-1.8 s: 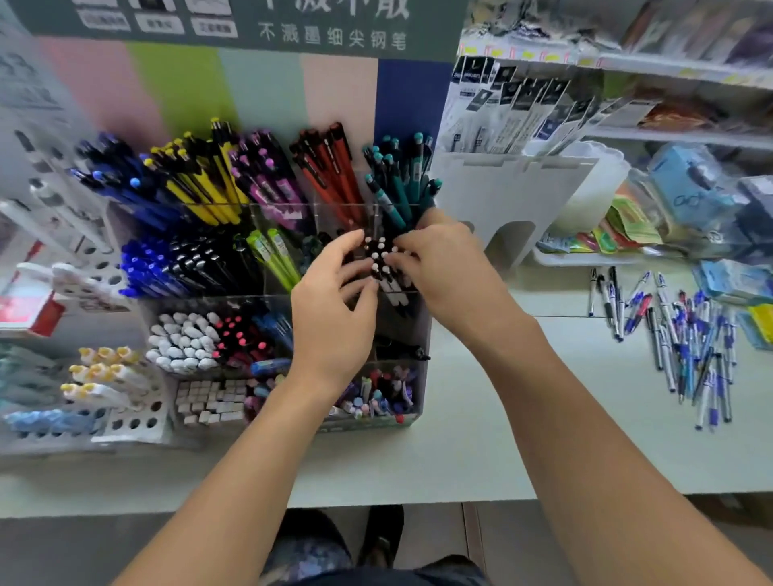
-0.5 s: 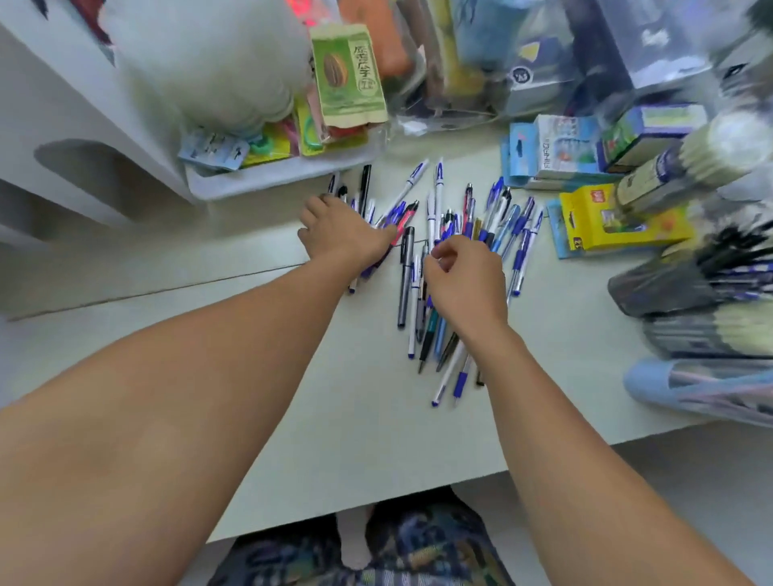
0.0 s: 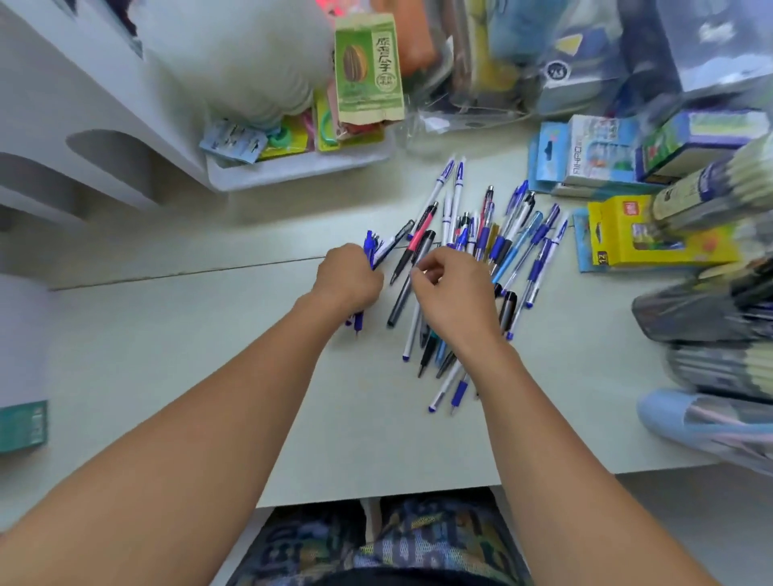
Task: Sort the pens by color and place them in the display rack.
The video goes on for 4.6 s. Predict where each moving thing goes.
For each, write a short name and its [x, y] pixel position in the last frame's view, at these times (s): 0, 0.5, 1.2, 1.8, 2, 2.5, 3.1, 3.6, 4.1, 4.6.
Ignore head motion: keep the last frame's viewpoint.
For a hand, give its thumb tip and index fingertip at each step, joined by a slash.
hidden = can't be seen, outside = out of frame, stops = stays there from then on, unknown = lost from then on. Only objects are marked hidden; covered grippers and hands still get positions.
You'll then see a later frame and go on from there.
slim black pen: [389, 246] [228, 339] outside outside outside outside hidden hidden hidden hidden
pair of white pens with blue trim: hidden [212, 369] outside outside outside outside outside outside outside outside
blue click pen: [365, 280] [184, 423] outside outside outside outside outside outside outside outside
left hand: [367, 273]/[362, 275] [250, 378]/[232, 389] outside outside outside outside outside outside outside outside
right hand: [417, 267]/[416, 270] [232, 269]/[217, 254] outside unknown

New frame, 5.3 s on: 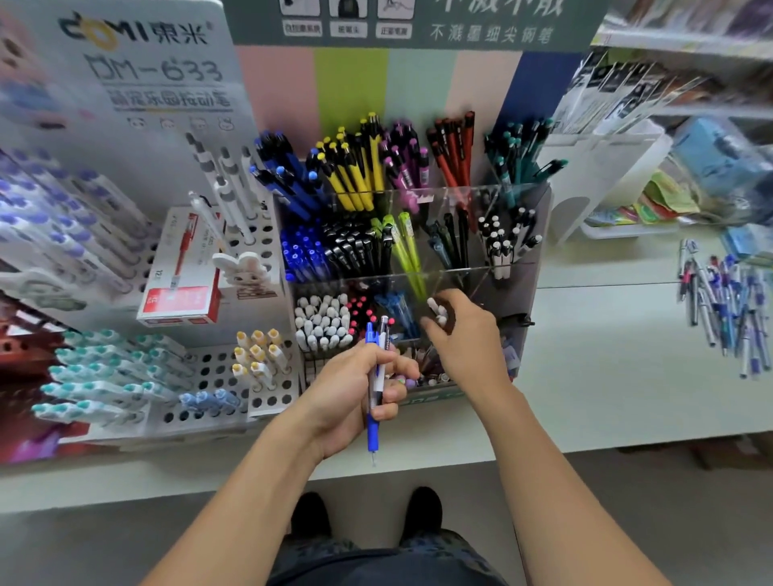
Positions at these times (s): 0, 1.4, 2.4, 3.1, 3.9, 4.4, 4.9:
black and white click pen: [380, 360] [516, 231] hidden hidden hidden hidden hidden
blue click pen: [371, 391] [406, 343] [346, 234] [324, 248] hidden hidden hidden
left hand: [395, 358]/[406, 358] [419, 314]/[422, 308] [332, 298]/[317, 255] [292, 292]/[296, 270] [463, 320]/[469, 311] outside [767, 327]/[736, 322]
right hand: [425, 317]/[432, 302] [530, 224]/[552, 244] [342, 226]/[340, 216] [310, 248]/[314, 245] [513, 293]/[508, 284] outside outside

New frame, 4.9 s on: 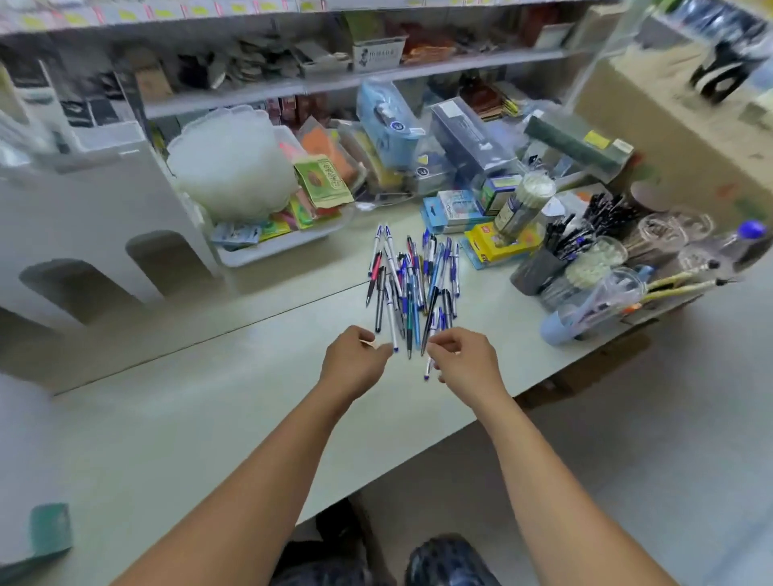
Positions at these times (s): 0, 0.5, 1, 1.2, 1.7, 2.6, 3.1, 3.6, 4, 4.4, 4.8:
blue click pen: hidden hidden [375, 291] [359, 292] [317, 369] outside hidden outside outside outside hidden
thick black pen: hidden hidden hidden [378, 310] [326, 415] outside outside hidden hidden hidden hidden
pink and black click pen: hidden hidden hidden hidden [309, 369] outside outside outside outside outside hidden
gray pen: hidden hidden [382, 338] [369, 341] [318, 457] outside outside outside outside outside hidden
left hand: [389, 338]/[373, 335] [406, 293]/[367, 287] [380, 303]/[380, 309] [371, 300]/[372, 307] [341, 385]/[333, 391] outside outside outside outside outside unknown
right hand: [432, 343]/[428, 341] [435, 301]/[432, 302] [424, 304]/[419, 307] [411, 315]/[408, 318] [299, 326]/[280, 330] outside unknown

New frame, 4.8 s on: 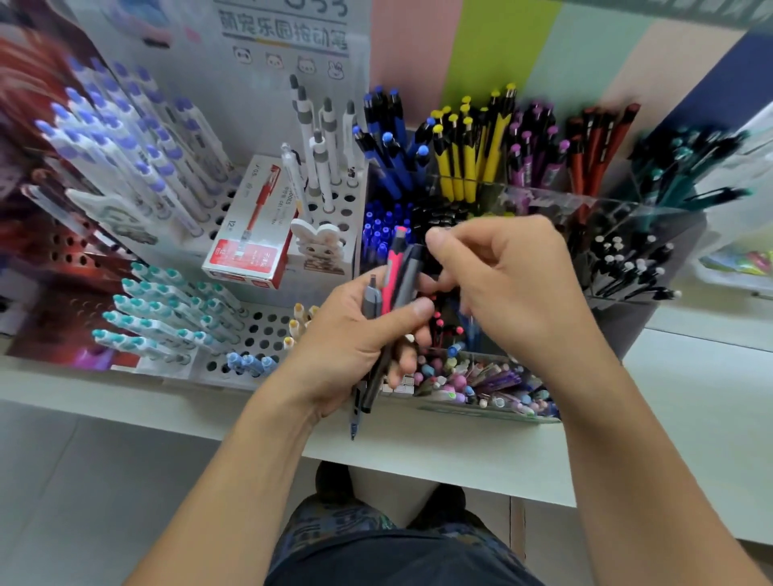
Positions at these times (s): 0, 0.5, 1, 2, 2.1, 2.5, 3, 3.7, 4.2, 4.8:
thick black pen: [391, 326] [700, 299] [626, 354] [632, 364] [632, 364] hidden hidden hidden hidden hidden
pink and black click pen: [390, 284] [516, 328] [564, 364] [667, 222] [592, 279] [474, 310] [438, 315] hidden hidden hidden
gray pen: [364, 356] [474, 390] [494, 431] [478, 284] [453, 292] [349, 313] [391, 332] [671, 333] [627, 354] hidden
left hand: [427, 303]/[432, 291] [516, 311]/[547, 336] [563, 350]/[571, 358] [488, 257]/[500, 252] [464, 257]/[475, 260] [350, 288]/[374, 259] [391, 317]/[390, 294] [552, 339]/[550, 314] [608, 373]/[612, 364] outside
right hand: [431, 229]/[430, 264] [742, 260]/[735, 268] [617, 337]/[610, 334] [754, 200]/outside [639, 259]/[663, 235] [500, 300]/[497, 281] [443, 324]/[443, 327] [706, 325]/[698, 327] [618, 337]/[619, 337] outside

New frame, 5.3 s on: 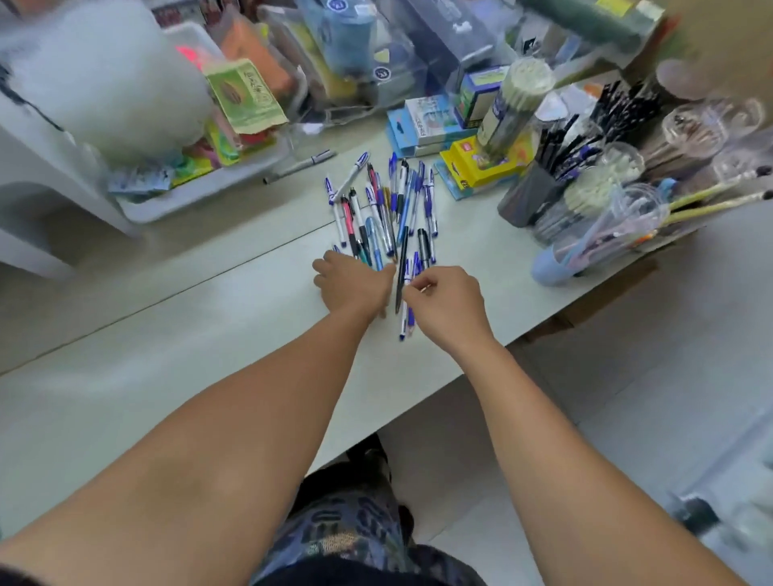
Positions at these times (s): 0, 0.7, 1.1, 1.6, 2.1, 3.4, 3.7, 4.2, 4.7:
pink and black click pen: [350, 225] [336, 228] [305, 258] [184, 334] outside outside outside outside outside
light blue pen: [373, 242] [345, 239] [332, 325] [231, 408] outside outside outside outside outside
teal and black click pen: [364, 245] [346, 314] [330, 375] [258, 449] outside outside outside outside outside
white pen with blue trim: hidden hidden [324, 332] [233, 416] outside outside outside outside outside
white pen with blue trim: [348, 178] [348, 178] [353, 169] [317, 260] outside outside outside outside outside
left hand: [390, 266]/[337, 263] [342, 259]/[330, 254] [330, 272]/[328, 295] [227, 347]/[223, 378] outside outside outside outside outside
right hand: [412, 289]/[410, 302] [410, 251]/[410, 257] [310, 176]/[331, 206] [310, 267]/[314, 268] outside outside unknown

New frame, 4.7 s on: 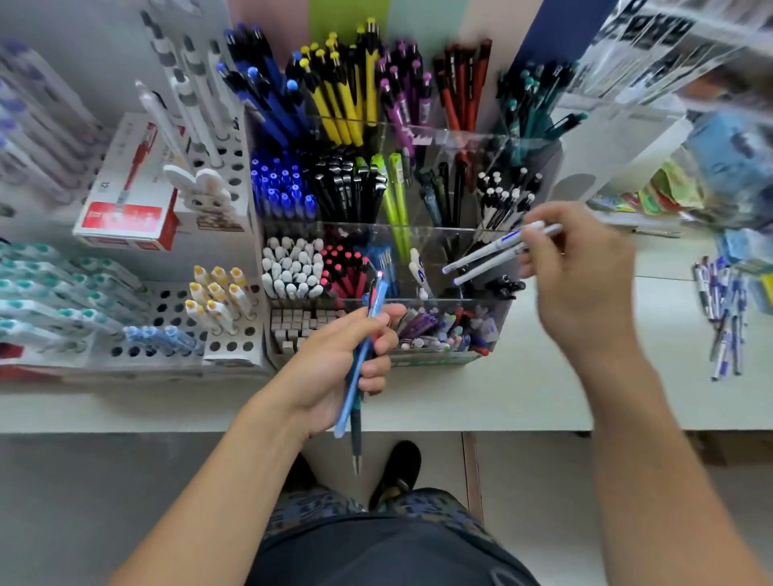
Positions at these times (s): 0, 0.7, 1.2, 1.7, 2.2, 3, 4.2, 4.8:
pink and black click pen: [373, 302] [386, 306] [357, 320] [357, 321] [346, 268] hidden hidden hidden
light blue pen: [360, 359] [376, 354] [413, 257] hidden hidden hidden hidden hidden
teal and black click pen: [358, 411] [352, 403] [336, 381] [329, 380] [318, 378] [356, 305] [569, 81] [553, 94]
white pen with blue trim: [493, 248] [421, 270] hidden hidden hidden hidden hidden hidden
white pen with blue trim: [507, 255] [427, 274] hidden hidden hidden hidden hidden hidden
left hand: [391, 319]/[410, 318] [413, 322]/[414, 314] [368, 297]/[388, 294] [371, 303]/[373, 305] [294, 304]/[342, 304] [348, 270]/[336, 272] [527, 123]/[517, 81] [539, 102]/[559, 46]
right hand: [534, 226]/[522, 225] [398, 293]/[404, 318] [413, 243]/[408, 232] [362, 271]/[371, 290] [355, 268]/[345, 250] [377, 258]/[363, 247] [548, 102]/[540, 105] [574, 71]/[559, 67]

